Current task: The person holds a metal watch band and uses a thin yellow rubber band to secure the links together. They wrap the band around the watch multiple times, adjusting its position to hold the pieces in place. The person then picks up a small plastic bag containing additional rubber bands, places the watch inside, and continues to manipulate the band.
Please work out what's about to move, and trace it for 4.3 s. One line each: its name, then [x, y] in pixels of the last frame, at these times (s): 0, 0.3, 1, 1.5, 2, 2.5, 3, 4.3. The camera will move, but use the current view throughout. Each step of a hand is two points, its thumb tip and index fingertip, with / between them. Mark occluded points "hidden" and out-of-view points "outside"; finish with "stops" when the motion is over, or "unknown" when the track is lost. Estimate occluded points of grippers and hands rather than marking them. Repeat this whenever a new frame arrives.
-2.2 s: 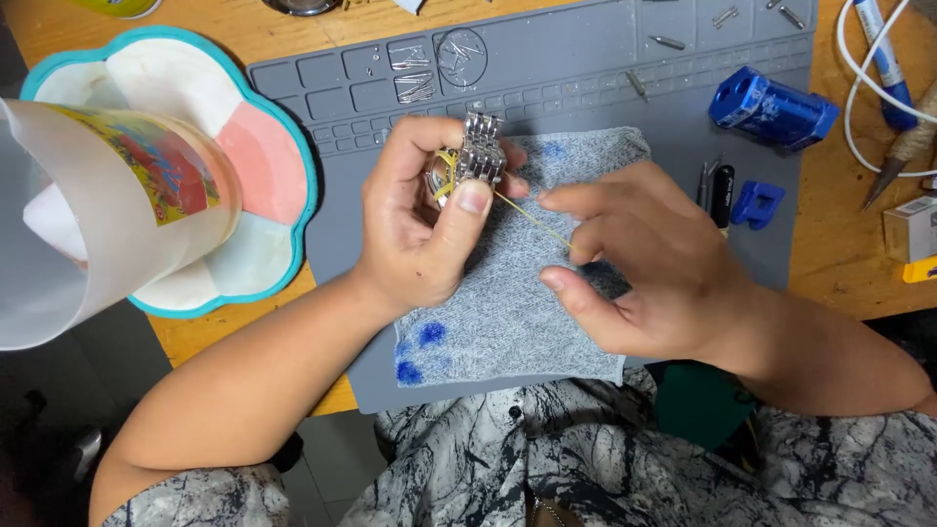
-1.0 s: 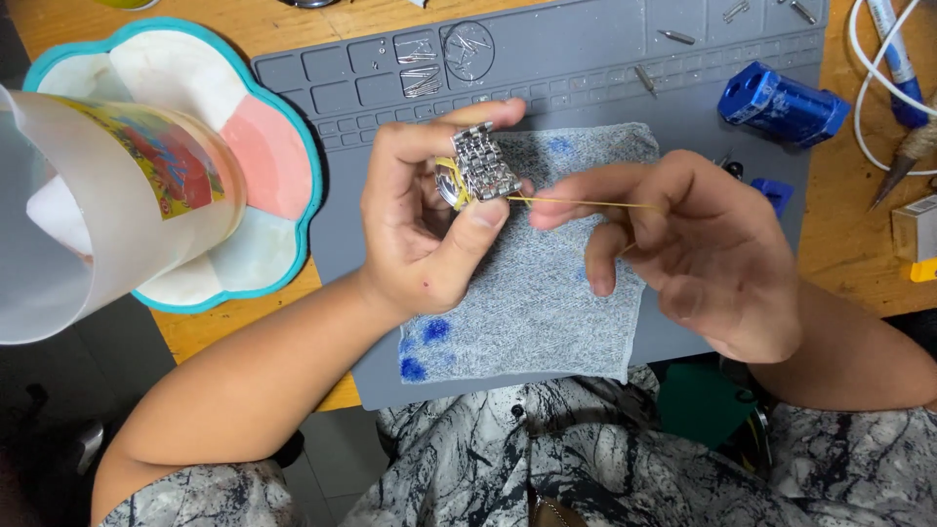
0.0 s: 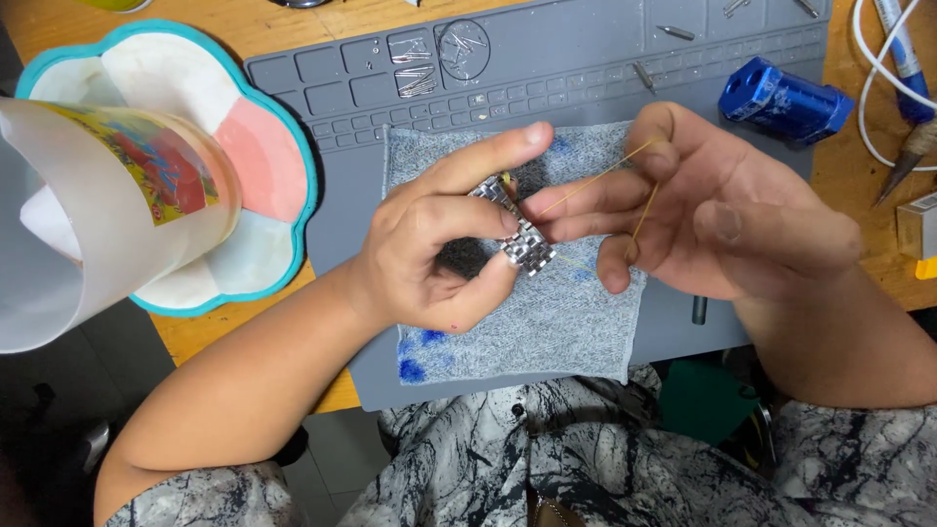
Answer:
silver metal link wristwatch: [515, 231] [530, 216] [538, 204] [532, 219] [501, 209] [506, 184] [532, 179] [510, 177]
thin yellow rubber band: [618, 164] [643, 149] [587, 193] [554, 248] [522, 248] [519, 221] [530, 243] [538, 227]
left hand: [510, 246]/[503, 230] [490, 250]/[512, 236] [535, 217]/[556, 157] [533, 218]/[535, 208] [516, 233]/[476, 217] [515, 218]/[515, 135] [531, 243]/[526, 133] [500, 212]/[515, 137]
right hand: [689, 215]/[663, 184] [668, 212]/[680, 170] [608, 271]/[618, 244] [572, 280]/[583, 267] [535, 301]/[550, 275] [527, 285]/[525, 253] [535, 318]/[541, 280] [550, 248]/[571, 233]

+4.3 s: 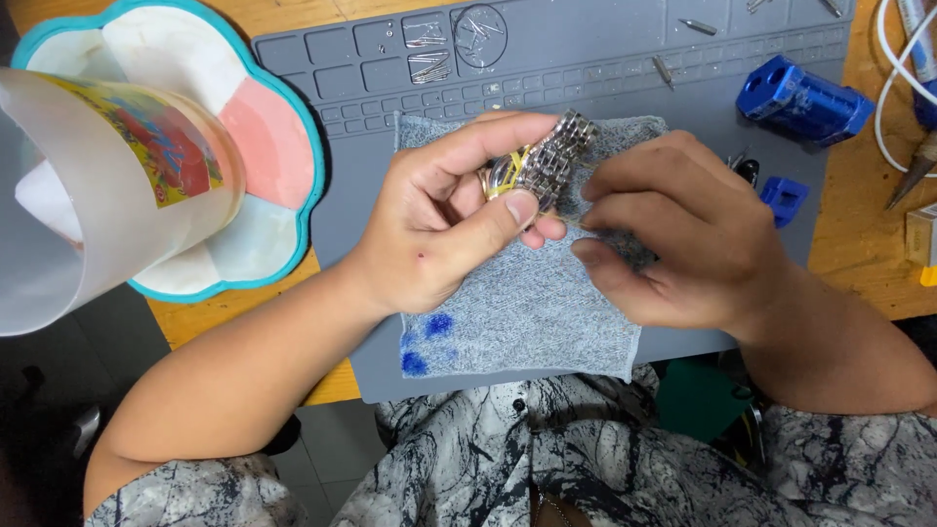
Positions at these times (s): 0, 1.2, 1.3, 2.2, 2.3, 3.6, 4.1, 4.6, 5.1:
silver metal link wristwatch: [537, 165] [533, 163] [534, 167] [567, 185] [562, 178] [577, 199] [552, 202] [559, 248] [546, 258]
thin yellow rubber band: [564, 218] [601, 168] [598, 167] [603, 163] [596, 168] [607, 189] [592, 188] [588, 249] [584, 253]
left hand: [526, 201]/[545, 124] [529, 189]/[539, 137] [524, 192]/[534, 152] [543, 197]/[559, 150] [554, 210]/[531, 122] [568, 236]/[590, 168] [576, 229]/[563, 180] [575, 264]/[567, 263] [556, 227]/[558, 252]
right hand: [576, 239]/[598, 225] [761, 204]/[592, 134] [790, 181]/[596, 143] [690, 246]/[589, 122] [604, 247]/[576, 133] [742, 222]/[619, 169] [615, 217]/[597, 201] [614, 239]/[609, 256] [626, 287]/[616, 276]

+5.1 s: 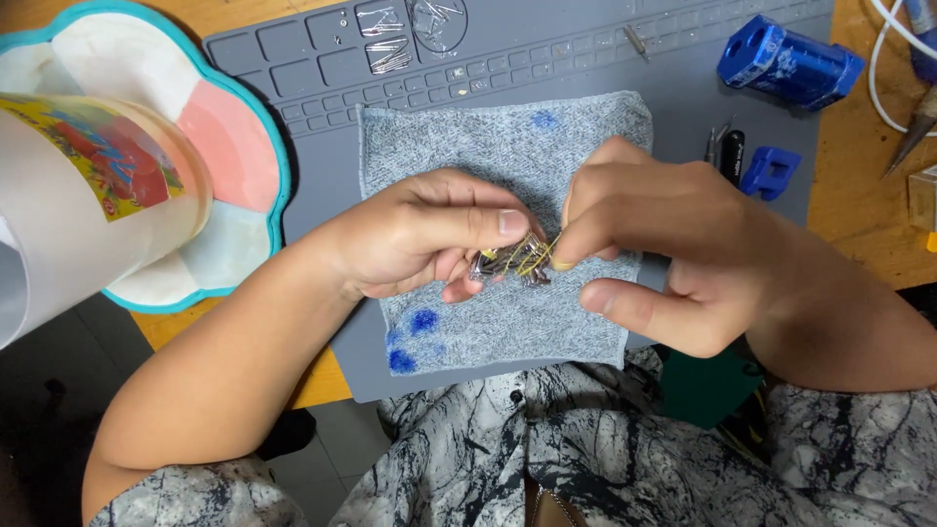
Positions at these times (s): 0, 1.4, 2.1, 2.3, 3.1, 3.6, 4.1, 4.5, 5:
silver metal link wristwatch: [511, 259] [498, 158] [514, 168] [513, 178] [512, 228] [486, 175] [457, 171] [468, 179] [482, 158]
thin yellow rubber band: [542, 255] [501, 145] [511, 169] [515, 178] [498, 223] [487, 181] [463, 172] [473, 179] hidden
left hand: [518, 227]/[524, 252] [468, 167]/[512, 117] [511, 200]/[512, 143] [503, 190]/[521, 142] [522, 249]/[554, 167] [471, 167]/[524, 147] [438, 145]/[492, 116] [453, 151]/[514, 148] [485, 181]/[502, 108]
right hand: [585, 288]/[576, 277] [539, 299]/[523, 161] [559, 174]/[552, 116] [538, 200]/[536, 137] [702, 34]/outside outside outside outside [592, 177]/[582, 180]

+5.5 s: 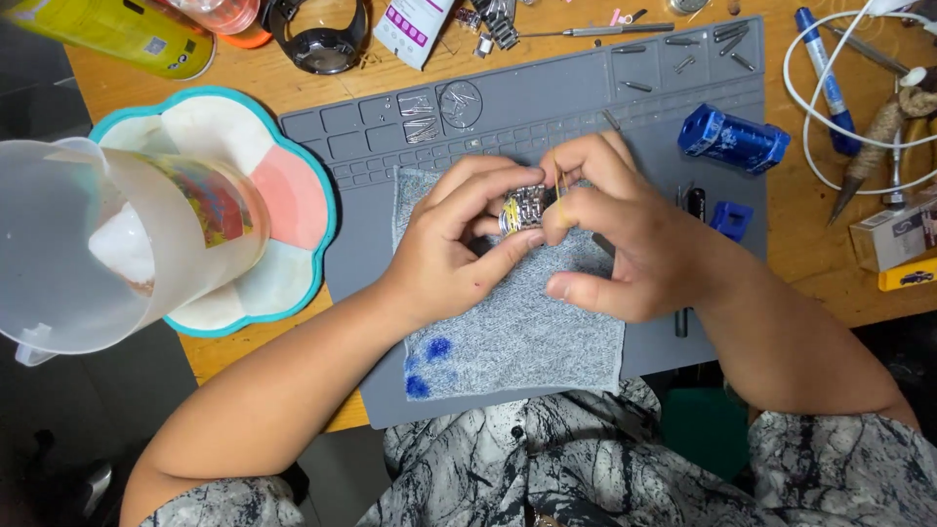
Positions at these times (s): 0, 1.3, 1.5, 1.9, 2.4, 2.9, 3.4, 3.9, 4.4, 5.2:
silver metal link wristwatch: [523, 212] [479, 165] [488, 176] [501, 185] [492, 176] [488, 171] [483, 167] [488, 190] [469, 181] [451, 174]
thin yellow rubber band: [559, 187] [518, 190] [533, 185] [532, 211] [509, 235] [512, 258] [514, 267] [538, 271] [524, 245] [537, 224]
left hand: [536, 233]/[539, 176] [477, 175]/[461, 120] [483, 189]/[469, 128] [490, 199]/[488, 137] [485, 189]/[474, 123] [484, 180]/[465, 125] [477, 173]/[464, 122] [471, 204]/[471, 144] [447, 191]/[448, 132] [429, 191]/[429, 129]
right hand: [552, 284]/[553, 242] [515, 280]/[529, 236] [512, 289]/[530, 241] [518, 312]/[524, 255] [515, 348]/[528, 278] [523, 390]/[545, 330] [533, 414]/[574, 364] [552, 382]/[605, 352] [557, 347]/[610, 328] [631, 217]/[659, 256]

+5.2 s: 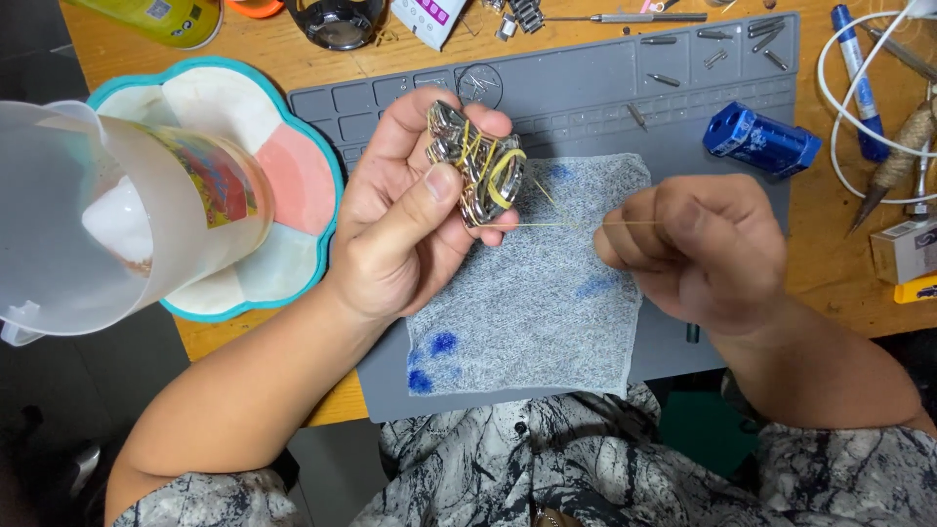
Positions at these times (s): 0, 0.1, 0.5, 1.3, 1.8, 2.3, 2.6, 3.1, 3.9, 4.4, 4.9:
silver metal link wristwatch: [476, 164] [483, 168] [536, 234] [561, 247] [571, 239] [542, 219] [541, 201] [558, 226] [536, 245] [539, 234] [537, 236]
thin yellow rubber band: [564, 221] [551, 208] [582, 214] [623, 207] [615, 222] [593, 211] [611, 211] [607, 199] [566, 248] [605, 234] [595, 240]
left hand: [452, 180]/[454, 114] [459, 185]/[458, 117] [518, 257]/[508, 208] [525, 269]/[545, 259] [546, 267]/[576, 266] [535, 234]/[572, 225] [540, 220]/[570, 201] [548, 242]/[553, 182] [565, 265]/[576, 242] [559, 247]/[564, 230] [567, 238]/[562, 249]
right hand: [667, 218]/[692, 260] [696, 176]/[701, 227] [755, 189]/[586, 129] [815, 280]/[603, 161] [757, 317]/[581, 181] [739, 312]/[541, 190] [810, 263]/[571, 193] [652, 254]/[595, 214] [593, 272]/[565, 249] [629, 254]/[689, 274] [614, 253]/[652, 278]

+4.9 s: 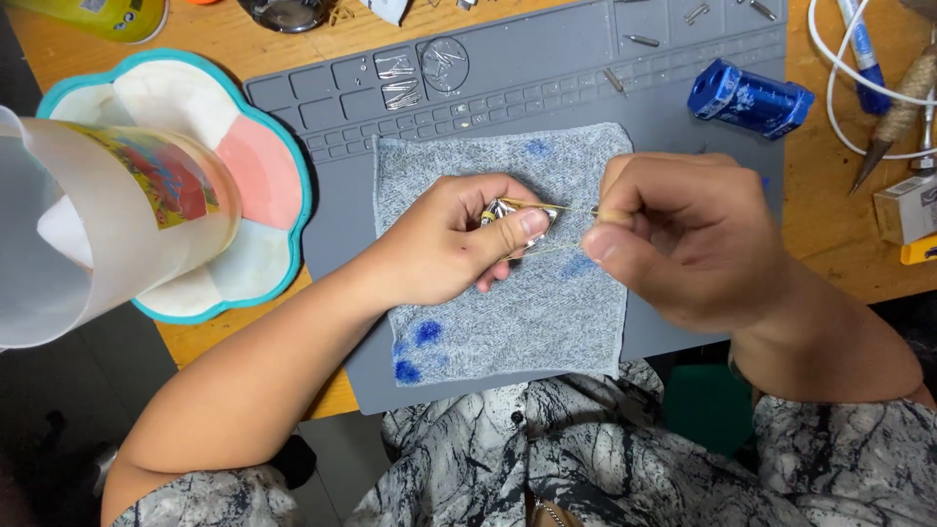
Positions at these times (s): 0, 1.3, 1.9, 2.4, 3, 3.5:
silver metal link wristwatch: [512, 221] [507, 255] [492, 225] [485, 210] [482, 200] [534, 208]
thin yellow rubber band: [565, 222] [556, 237] [524, 213] [526, 196] [520, 187] [549, 211]
left hand: [543, 221]/[541, 233] [524, 217]/[533, 270] [503, 189]/[516, 241] [489, 171]/[517, 207] [484, 159]/[499, 208] [508, 159]/[519, 188]
right hand: [585, 236]/[629, 260] [594, 291]/[631, 272] [555, 314]/[524, 255] [538, 340]/[509, 244] [530, 333]/[506, 240] [513, 323]/[466, 229]

